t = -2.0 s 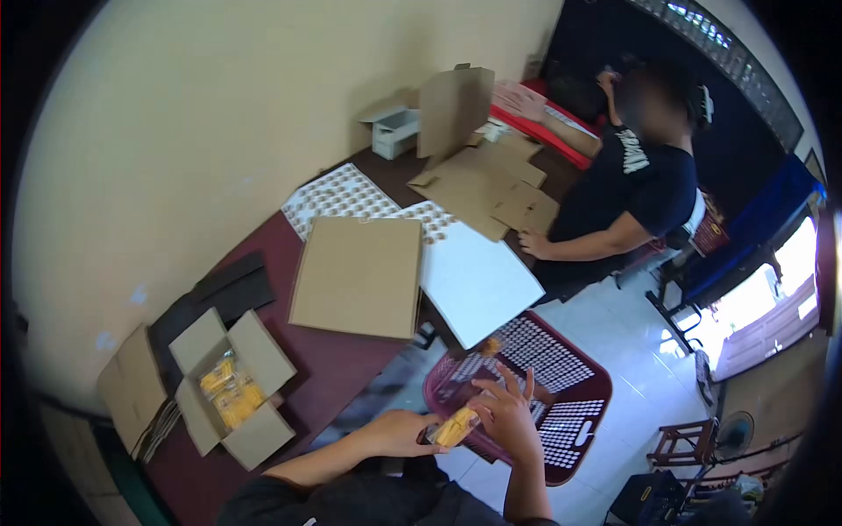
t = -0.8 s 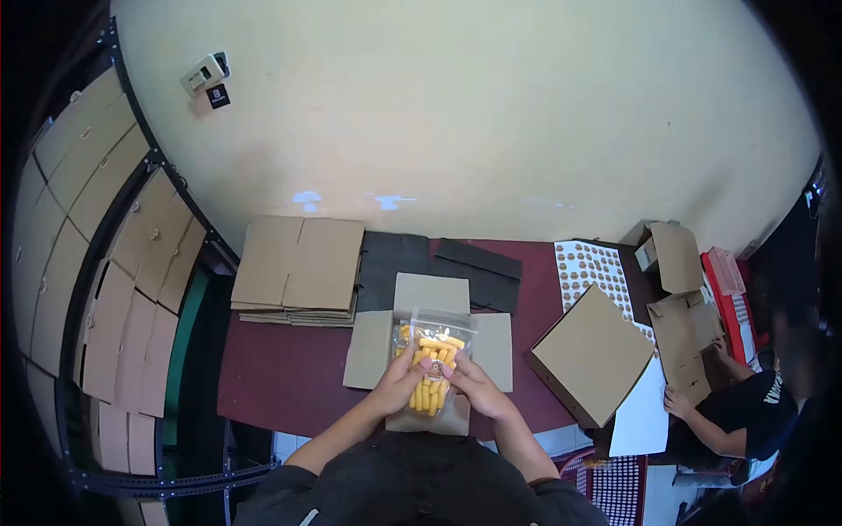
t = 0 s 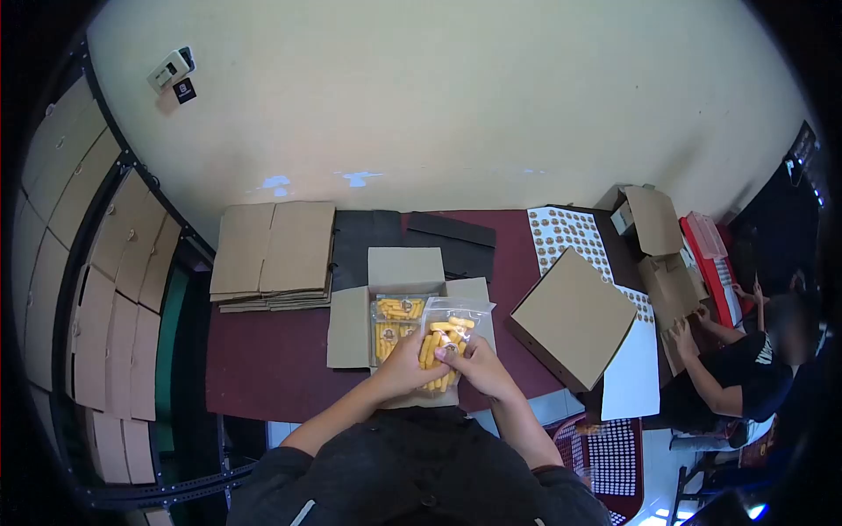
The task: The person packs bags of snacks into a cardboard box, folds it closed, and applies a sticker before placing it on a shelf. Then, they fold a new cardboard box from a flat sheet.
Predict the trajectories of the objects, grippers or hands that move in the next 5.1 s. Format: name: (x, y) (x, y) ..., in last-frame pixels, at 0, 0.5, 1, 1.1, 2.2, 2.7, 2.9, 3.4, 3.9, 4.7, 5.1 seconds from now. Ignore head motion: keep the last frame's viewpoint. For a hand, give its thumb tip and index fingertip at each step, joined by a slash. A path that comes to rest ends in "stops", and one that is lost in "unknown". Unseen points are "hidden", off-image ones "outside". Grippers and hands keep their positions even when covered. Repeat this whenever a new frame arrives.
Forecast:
clear bag of yellow snack sticks: (447, 345) (444, 367) (438, 350) (440, 330) (456, 349) (401, 327) (401, 326) (406, 334) (405, 345) stops
left hand: (448, 367)/(441, 329) (450, 363)/(446, 327) (411, 345)/(420, 323) (407, 342)/(413, 315) (418, 370)/(425, 322) (397, 334)/(383, 309) (383, 338)/(371, 311) (399, 357)/(390, 330) (402, 372)/(404, 367) (478, 400)/(487, 387) (578, 460)/(588, 455)
right hand: (438, 349)/(432, 339) (461, 339)/(455, 335) (462, 340)/(456, 330) (459, 337)/(456, 319) (475, 313)/(470, 310) (449, 314)/(455, 304) (441, 325)/(442, 307) (415, 354)/(413, 333) (431, 362)/(431, 347) (475, 407)/(476, 395) (587, 470)/(589, 465)

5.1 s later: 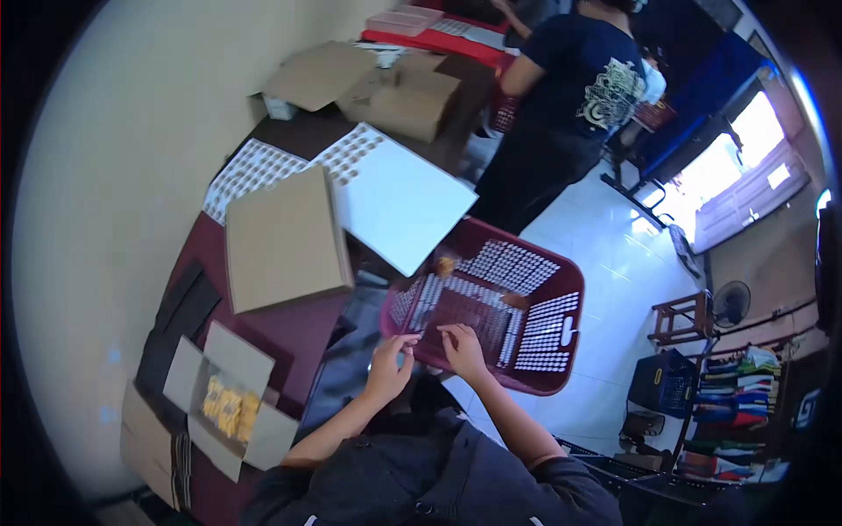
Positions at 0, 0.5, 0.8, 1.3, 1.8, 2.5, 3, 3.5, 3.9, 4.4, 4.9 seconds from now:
clear bag of yellow snack sticks: (445, 267) (445, 257) (453, 275) (460, 324) (314, 363) (210, 420) (217, 430) (215, 426) (209, 425) (224, 440) (229, 395)
left hand: (407, 350)/(412, 335) (455, 271)/(456, 263) (451, 271)/(456, 265) (455, 320)/(464, 313) (317, 381)/(305, 352) (199, 435)/(192, 425) (214, 442)/(196, 433) (193, 427)/(197, 422) (190, 445)/(175, 432) (196, 440)/(200, 421) (213, 457)/(184, 433)
right hand: (445, 336)/(441, 329) (471, 295)/(470, 289) (452, 288)/(450, 274) (459, 333)/(454, 324) (303, 343)/(307, 286) (204, 431)/(192, 406) (190, 411)/(189, 408) (189, 416)/(196, 418) (180, 411)/(183, 406) (195, 425)/(200, 422) (202, 363)/(203, 359)

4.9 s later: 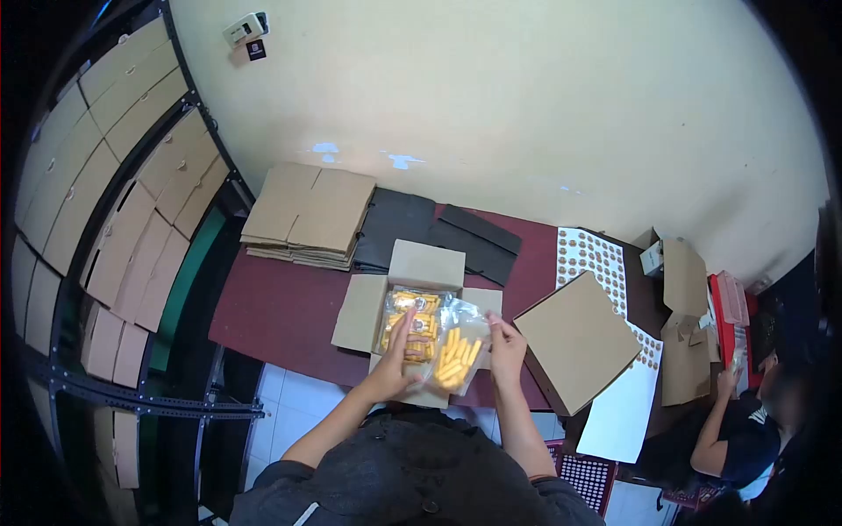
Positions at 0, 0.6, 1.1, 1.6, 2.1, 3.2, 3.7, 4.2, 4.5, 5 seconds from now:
clear bag of yellow snack sticks: (458, 350) (421, 345) (413, 346) (422, 314) stops
left hand: (424, 374)/(414, 316) (399, 339)/(388, 339) (356, 343)/(321, 328) (370, 365)/(389, 351) (386, 352)/(377, 319) (400, 323)/(415, 304) (421, 329)/(436, 299) (420, 314)/(431, 295) stops
right hand: (489, 321)/(486, 315) (449, 333)/(453, 324) (423, 366)/(422, 359) (459, 373)/(443, 346) (447, 365)/(454, 352) (412, 350)/(413, 343) (480, 307)/(491, 292) (449, 325)/(442, 298) (452, 333)/(442, 308) (452, 334)/(436, 311)

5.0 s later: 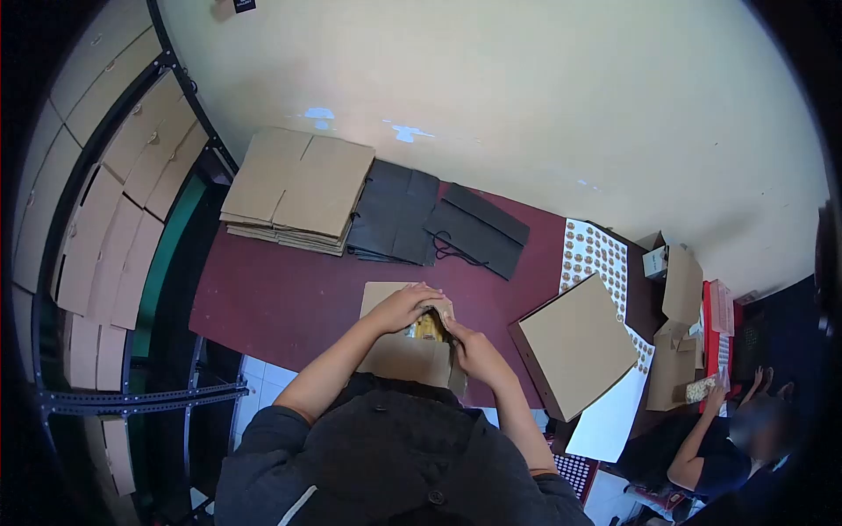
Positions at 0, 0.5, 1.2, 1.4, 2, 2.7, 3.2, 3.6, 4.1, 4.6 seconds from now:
left hand: (422, 311)/(442, 294) (432, 314)/(446, 299) (430, 326)/(441, 309) (425, 329)/(440, 312) (387, 326)/(366, 288) (461, 374)/(475, 346) (555, 457)/(581, 453) (583, 424)/(593, 400) (576, 414)/(587, 399) (575, 414)/(585, 399)
right hand: (459, 342)/(443, 317) (438, 355)/(420, 327) (407, 352)/(420, 336) (442, 356)/(438, 338) (433, 331)/(433, 321) (472, 340)/(480, 331) (640, 397)/(640, 391) (619, 382)/(618, 378) (620, 374)/(618, 371) (619, 373)/(619, 371)

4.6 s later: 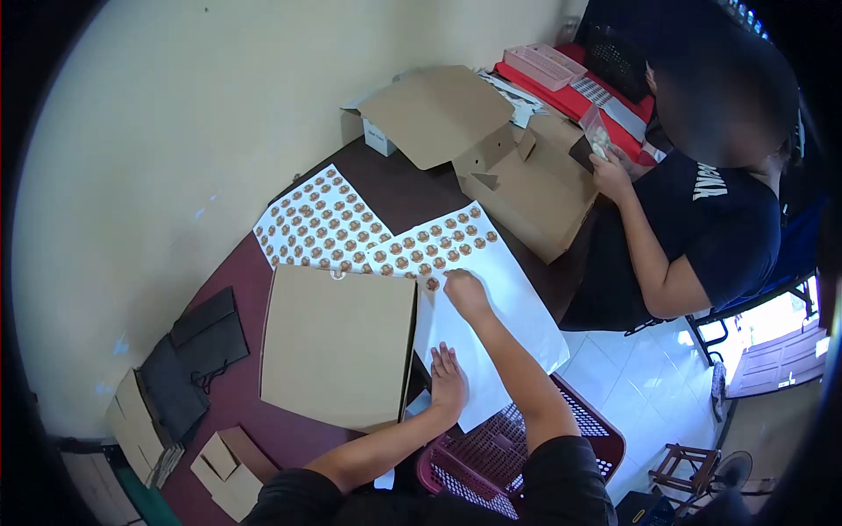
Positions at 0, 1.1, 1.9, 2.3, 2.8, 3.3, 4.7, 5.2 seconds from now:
small square cardboard box: (233, 473) (233, 473) (234, 475) (235, 476) (233, 476) (233, 476) outside outside
round logo sticker: (447, 275) (191, 478) (225, 478) (226, 480) (229, 479) (226, 480) outside hidden
left hand: (451, 375)/(446, 350) (197, 481)/(203, 471) (224, 491)/(206, 473) (228, 481)/(203, 462) (231, 480)/(203, 462) (232, 481)/(203, 462) outside unknown
right hand: (452, 285)/(451, 283) (217, 491)/(206, 478) (228, 476)/(235, 472) (231, 475)/(237, 471) (236, 472)/(242, 470) (229, 474)/(232, 464) outside outside

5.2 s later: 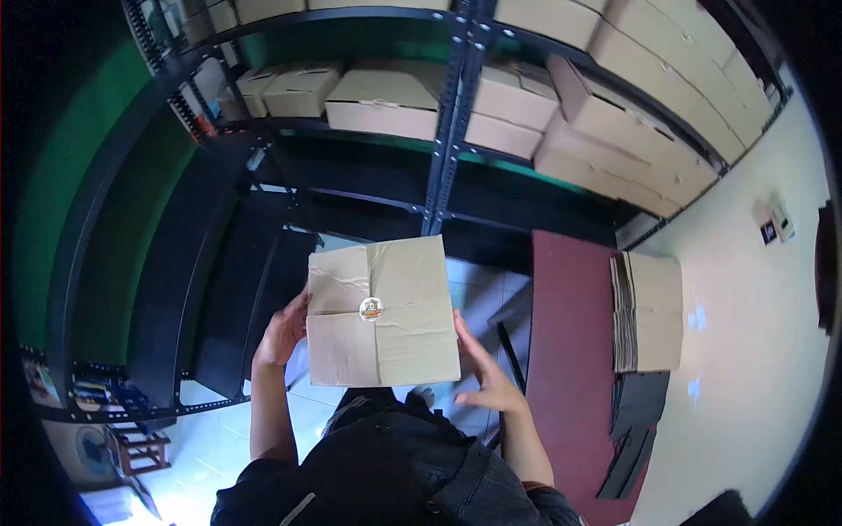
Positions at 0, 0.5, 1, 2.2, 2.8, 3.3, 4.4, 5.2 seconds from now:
small square cardboard box: (382, 312) (271, 208) (276, 135) (247, 90) (251, 80) (247, 80) hidden hidden
round logo sticker: (371, 309) (271, 194) (282, 124) hidden hidden hidden hidden hidden
left hand: (289, 309)/(311, 283) (199, 281)/(214, 211) (234, 183)/(226, 138) (216, 89)/(223, 90) (220, 88)/(214, 90) (220, 90)/(218, 89) (192, 363)/(175, 375) outside
right hand: (449, 405)/(455, 321) (295, 296)/(340, 218) (339, 148)/(325, 152) (268, 64)/(270, 70) (259, 64)/(273, 56) (246, 71)/(264, 59) (200, 265)/(186, 247) outside

